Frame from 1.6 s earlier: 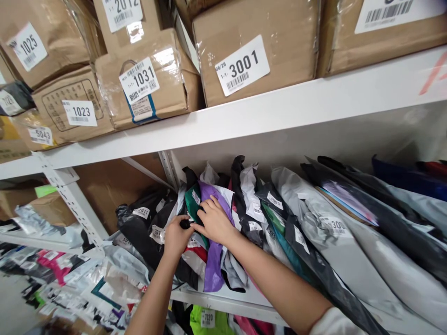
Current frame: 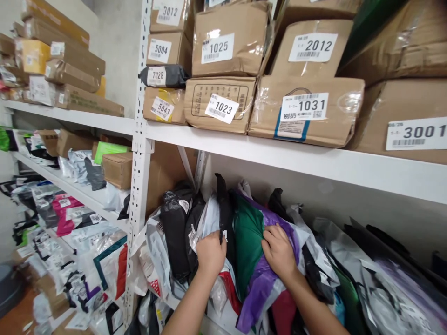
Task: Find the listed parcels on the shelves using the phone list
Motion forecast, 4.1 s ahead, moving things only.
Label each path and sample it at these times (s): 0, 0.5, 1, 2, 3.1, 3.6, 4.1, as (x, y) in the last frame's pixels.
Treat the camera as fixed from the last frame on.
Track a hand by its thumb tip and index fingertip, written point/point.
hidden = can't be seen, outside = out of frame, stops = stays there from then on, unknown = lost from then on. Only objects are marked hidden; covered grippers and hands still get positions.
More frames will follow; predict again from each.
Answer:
purple mailer bag: (268, 268) (273, 268) (280, 257) (260, 260) (265, 268) (258, 277) (257, 258)
dark green mailer bag: (247, 242) (249, 242) (261, 223) (238, 239) (245, 223) (248, 213) (248, 213)
thin black mailer bag: (225, 221) (223, 226) (238, 218) (220, 200) (231, 191) stops
light grey mailer bag: (301, 238) (301, 238) (301, 238) (301, 238) (276, 228) (253, 227) (279, 248)
white and red plastic parcel: (213, 256) (214, 257) (222, 284) stops
left hand: (221, 234)/(220, 238) (214, 237)/(216, 239) (255, 246)/(258, 242) (223, 226)/(226, 214) (233, 207)/(232, 209) (234, 240)/(228, 235) (221, 238)/(212, 242)
right hand: (265, 236)/(261, 242) (270, 238)/(268, 246) (270, 240)/(265, 246) (258, 253)/(255, 235) (257, 267)/(251, 255) (253, 271)/(249, 254) (272, 255)/(265, 253)

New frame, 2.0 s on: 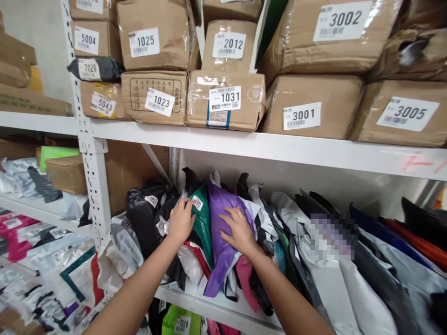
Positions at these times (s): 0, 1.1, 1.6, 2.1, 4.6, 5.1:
smartphone: hidden hidden hidden hidden (331, 236) (350, 252)
purple mailer bag: (223, 234) (215, 237) (207, 246) (209, 232) hidden (212, 235)
dark green mailer bag: (202, 221) (199, 206) (197, 198) stops
thin black mailer bag: (189, 191) (195, 180) stops
light grey mailer bag: (248, 212) (226, 205) (212, 209) (232, 221) stops
left hand: (191, 213)/(194, 202) (194, 194)/(197, 196) (198, 222)/(195, 219) (187, 223)/(178, 228) unknown
right hand: (222, 229)/(219, 215) (214, 240)/(208, 231) (212, 244)/(209, 231) (230, 228)/(225, 228) (324, 234)/(328, 238) (350, 262)/(349, 246)

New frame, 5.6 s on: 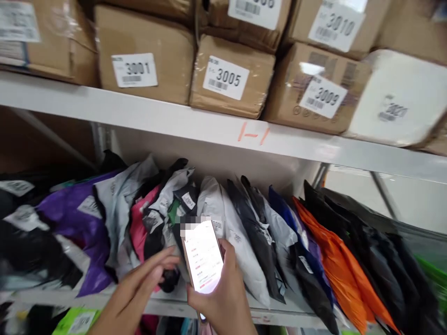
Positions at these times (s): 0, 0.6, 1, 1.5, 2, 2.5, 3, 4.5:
smartphone: (203, 263) (156, 318) (145, 314) (134, 309) (121, 304) (117, 305) (107, 297) (140, 232)
purple mailer bag: (78, 223) (78, 223) (78, 223) (78, 223) (80, 218) (82, 218) (126, 199) (161, 197)
dark green mailer bag: (75, 183) (75, 183) (75, 183) (75, 183) (75, 183) (75, 183) (75, 183) (130, 184)
right hand: (193, 285)/(213, 243) (140, 334)/(170, 276) unknown

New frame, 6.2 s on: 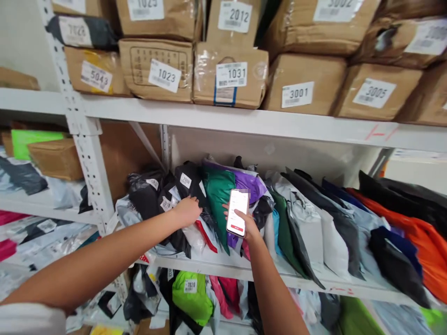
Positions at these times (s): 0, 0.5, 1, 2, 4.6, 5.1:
smartphone: (237, 212) (237, 211) (239, 209) (239, 213) (203, 264) (153, 247)
thin black mailer bag: (192, 186) (199, 189) (195, 186) (196, 176) (203, 184) (203, 184)
left hand: (197, 215)/(198, 212) (215, 232)/(216, 218) (205, 229)/(204, 224) (217, 208)/(216, 212) (134, 236)/(117, 226) (120, 228)/(121, 218)
right hand: (232, 210)/(230, 203) (231, 210)/(231, 203) (234, 207)/(231, 203) (241, 216)/(231, 207) (204, 280)/(188, 264) (151, 244)/(142, 238)

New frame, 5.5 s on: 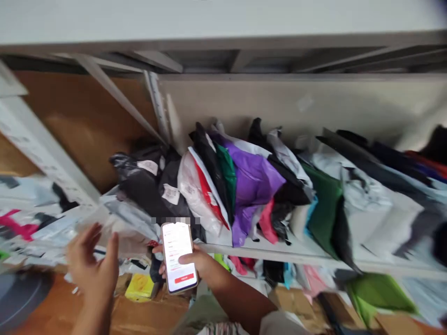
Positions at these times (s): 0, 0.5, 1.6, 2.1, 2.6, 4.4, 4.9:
smartphone: (179, 257) (275, 312) outside outside outside outside outside
right hand: (183, 260)/(162, 245) (306, 323)/(265, 275) outside outside outside outside outside

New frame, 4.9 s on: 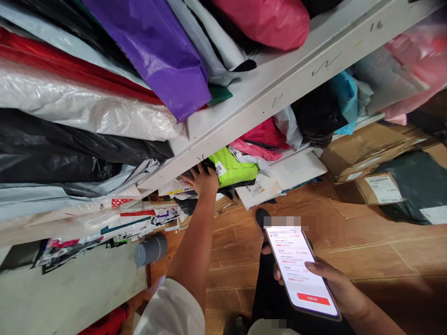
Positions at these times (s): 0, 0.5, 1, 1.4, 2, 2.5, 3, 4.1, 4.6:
smartphone: (300, 270) (318, 275) (306, 287) (309, 290) (369, 284) (358, 258) (280, 183) (279, 189) (271, 167)
left hand: (209, 169)/(199, 162) (210, 171)/(204, 162) (209, 175)/(200, 165) (209, 175)/(201, 169) (252, 128)/(231, 123) (240, 141)/(228, 132) (237, 159)/(240, 151) (236, 143)/(239, 144) (240, 148)/(241, 149)
right hand: (302, 260)/(271, 251) (321, 257)/(289, 249) (310, 273)/(276, 261) (315, 276)/(276, 264) (381, 273)/(327, 250) (364, 249)/(318, 229) (281, 172)/(263, 170) (278, 179)/(263, 177) (279, 156)/(262, 155)

